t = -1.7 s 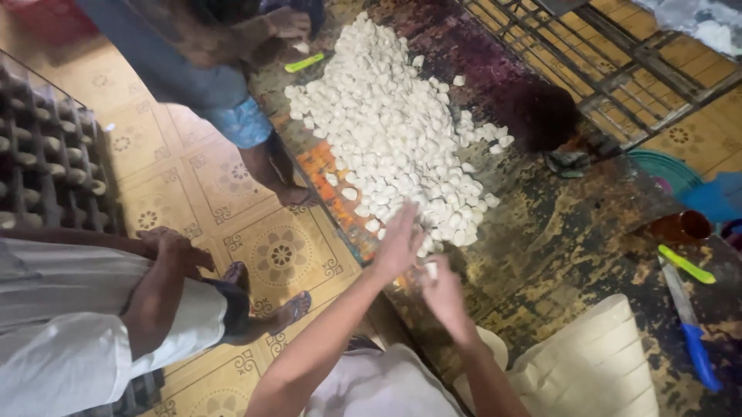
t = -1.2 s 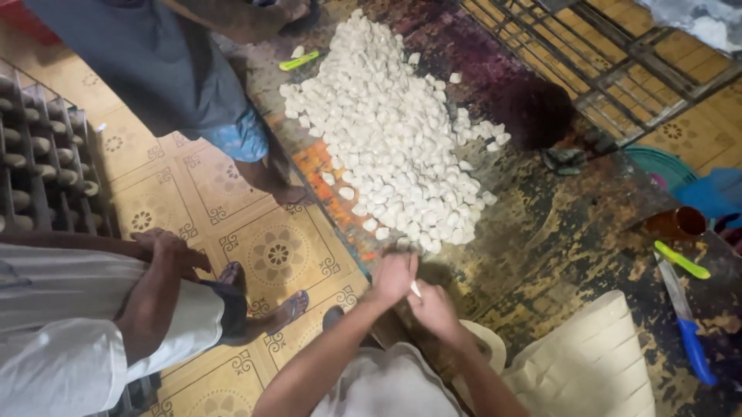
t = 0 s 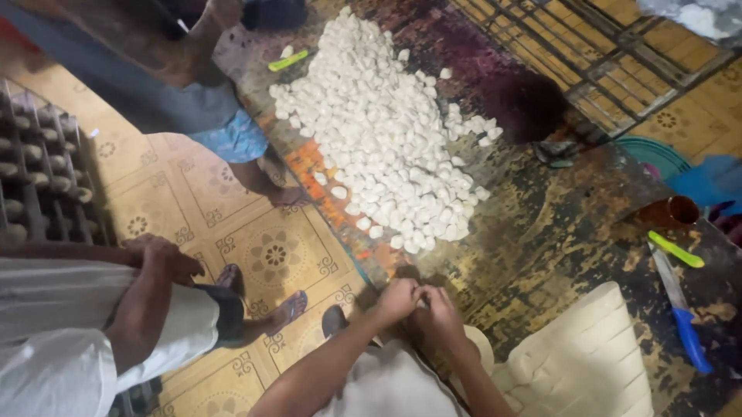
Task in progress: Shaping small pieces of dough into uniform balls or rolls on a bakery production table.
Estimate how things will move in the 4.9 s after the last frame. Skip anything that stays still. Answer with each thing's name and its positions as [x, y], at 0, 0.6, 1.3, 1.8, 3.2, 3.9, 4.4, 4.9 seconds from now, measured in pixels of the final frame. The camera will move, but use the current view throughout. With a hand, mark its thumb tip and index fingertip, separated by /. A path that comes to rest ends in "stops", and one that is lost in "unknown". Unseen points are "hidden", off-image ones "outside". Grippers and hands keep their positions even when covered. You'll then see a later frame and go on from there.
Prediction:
long dough strip: [477, 342] [480, 338] [437, 281] [429, 305] [430, 298] [419, 299] [443, 275] [424, 294]
left hand: [423, 287]/[419, 299] [433, 283]/[432, 267] [419, 239]/[421, 223] [429, 272]/[424, 293] [431, 279]/[422, 292] [419, 285]/[410, 294] [432, 233]/[420, 209] [428, 268]/[421, 285]
right hand: [417, 308]/[418, 291] [418, 289]/[428, 277] [429, 287]/[429, 270] [428, 288]/[424, 319] [412, 304]/[419, 294] [409, 304]/[415, 283] [430, 284]/[438, 272] [414, 289]/[421, 295]

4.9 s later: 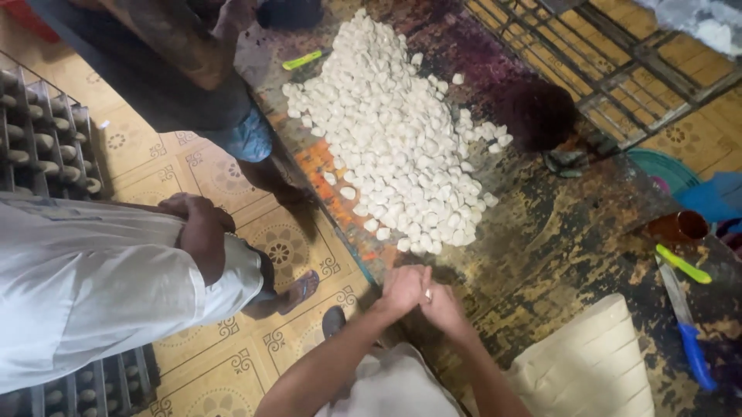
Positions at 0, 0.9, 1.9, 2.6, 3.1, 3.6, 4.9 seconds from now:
long dough strip: [428, 294] [418, 294] [444, 272] [421, 296] [433, 297] [428, 280] hidden
left hand: [432, 268]/[424, 285] [430, 241]/[418, 252] [436, 233]/[428, 218] [437, 238]/[426, 250] [434, 273]/[428, 290] [437, 224]/[426, 205] [434, 306]/[426, 322]
right hand: [418, 289]/[424, 295] [408, 298]/[413, 299] [423, 276]/[432, 266] [417, 296]/[419, 290] [432, 289]/[426, 281] [421, 285]/[423, 277] [441, 322]/[442, 318]

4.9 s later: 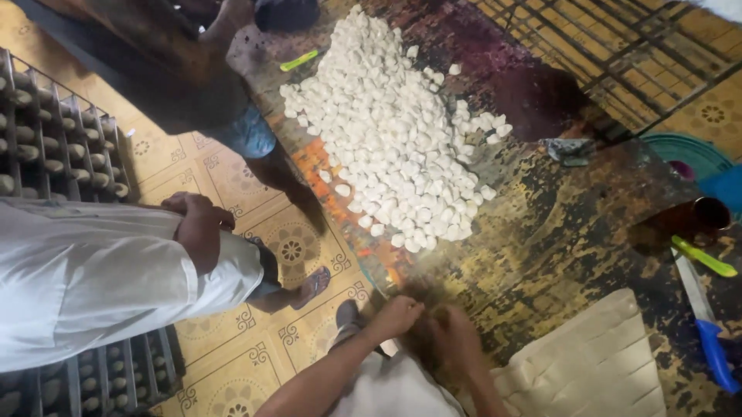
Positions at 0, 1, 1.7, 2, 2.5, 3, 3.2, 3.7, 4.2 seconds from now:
large scored dough slab: [589, 363] [589, 363] [609, 389] [580, 375] [597, 357] stops
long dough strip: hidden hidden [556, 337] [530, 346] [420, 313] [430, 315] [453, 326] [495, 343] [495, 343]
left hand: [423, 306]/[415, 322] [448, 317]/[452, 311] [614, 304]/[613, 288] [570, 315]/[554, 309] [376, 272]/[380, 257] [408, 300]/[406, 280] [418, 286]/[410, 279] [425, 344]/[436, 317] [436, 295]/[434, 261]
right hand: [428, 323]/[430, 318] [458, 317]/[467, 298] [628, 321]/[633, 309] [592, 337]/[615, 312] [444, 329]/[439, 311] unknown

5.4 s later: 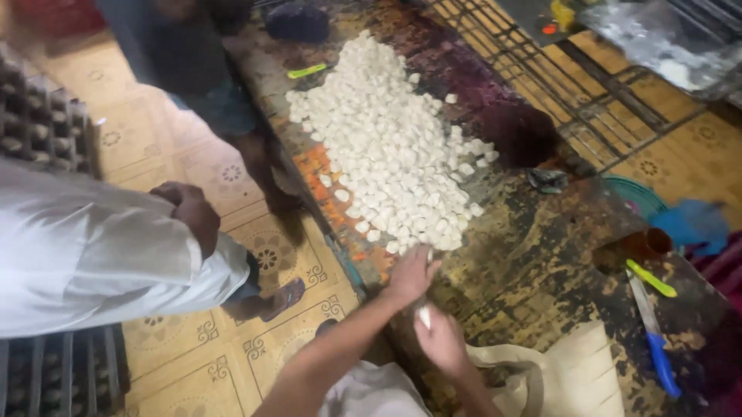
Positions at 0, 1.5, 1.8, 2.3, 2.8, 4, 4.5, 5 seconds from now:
long dough strip: [504, 354] [509, 351] [516, 358] [510, 357] [512, 351] [520, 362] stops
left hand: [439, 261]/[438, 257] [423, 287]/[428, 303] [451, 308]/[449, 304] [432, 279]/[429, 303] [436, 307]/[430, 314] [452, 303]/[449, 308] [439, 275]/[444, 280] [447, 325]/[442, 330]
right hand: [424, 319]/[428, 314] [428, 327]/[426, 335] [432, 311]/[440, 303] [427, 326]/[427, 331] [433, 325]/[433, 313] [445, 316]/[452, 298] [437, 328]/[435, 329] [441, 333]/[441, 329]

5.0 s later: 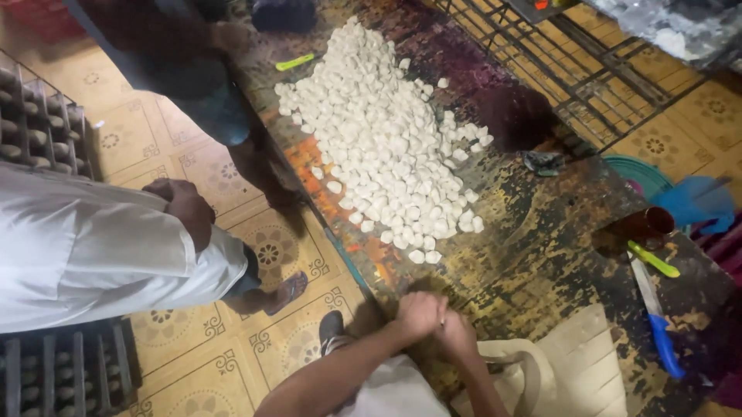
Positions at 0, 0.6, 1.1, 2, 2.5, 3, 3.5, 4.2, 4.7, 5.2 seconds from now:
long dough strip: [510, 347] [511, 352] [507, 363] [501, 365] [500, 364] [500, 365] [501, 365] [490, 359] [479, 355] [478, 355]
left hand: [440, 312]/[435, 317] [440, 312]/[432, 321] [441, 276]/[439, 253] [435, 319]/[437, 318] [429, 265]/[435, 266] [450, 323]/[442, 327] [442, 306]/[448, 282] [450, 281]/[447, 255] [434, 294]/[425, 313] [436, 310]/[427, 314]
right hand: [435, 320]/[436, 317] [437, 331]/[438, 319] [434, 308]/[433, 294] [435, 313]/[428, 300] [432, 318]/[427, 323] [448, 319]/[442, 332] [439, 315]/[445, 292] [442, 306]/[446, 293] [425, 325]/[430, 310] [435, 315]/[430, 307]

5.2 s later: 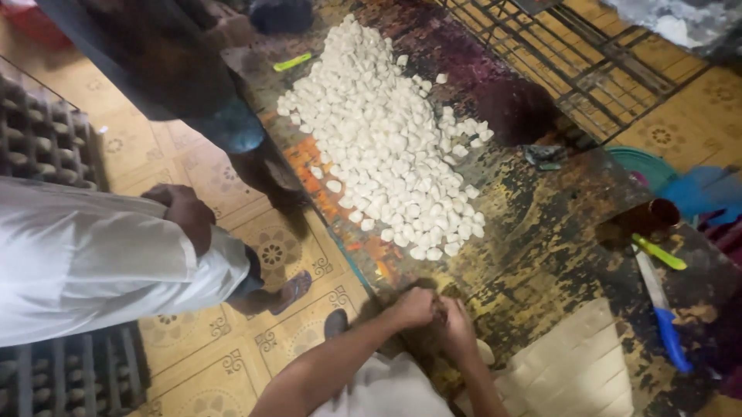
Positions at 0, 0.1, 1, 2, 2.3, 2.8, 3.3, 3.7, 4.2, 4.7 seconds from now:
long dough strip: [482, 351] [480, 346] [479, 347] [451, 317] [442, 312] [442, 304] [435, 314] [439, 311] [434, 321] [441, 306]
left hand: [439, 307]/[431, 310] [437, 298]/[429, 313] [440, 283]/[434, 302] [441, 305]/[438, 310] [444, 285]/[435, 305] [443, 307]/[442, 305] [440, 264]/[428, 284] [436, 311]/[430, 311] [446, 253]/[437, 262] [447, 293]/[437, 313]
right hand: [438, 311]/[433, 304] [430, 320]/[434, 302] [436, 301]/[434, 313] [431, 315]/[437, 300] [438, 296]/[434, 324] [436, 314]/[442, 289] [432, 316]/[428, 317] [437, 310]/[435, 303] [429, 312]/[432, 311] [433, 306]/[437, 303]

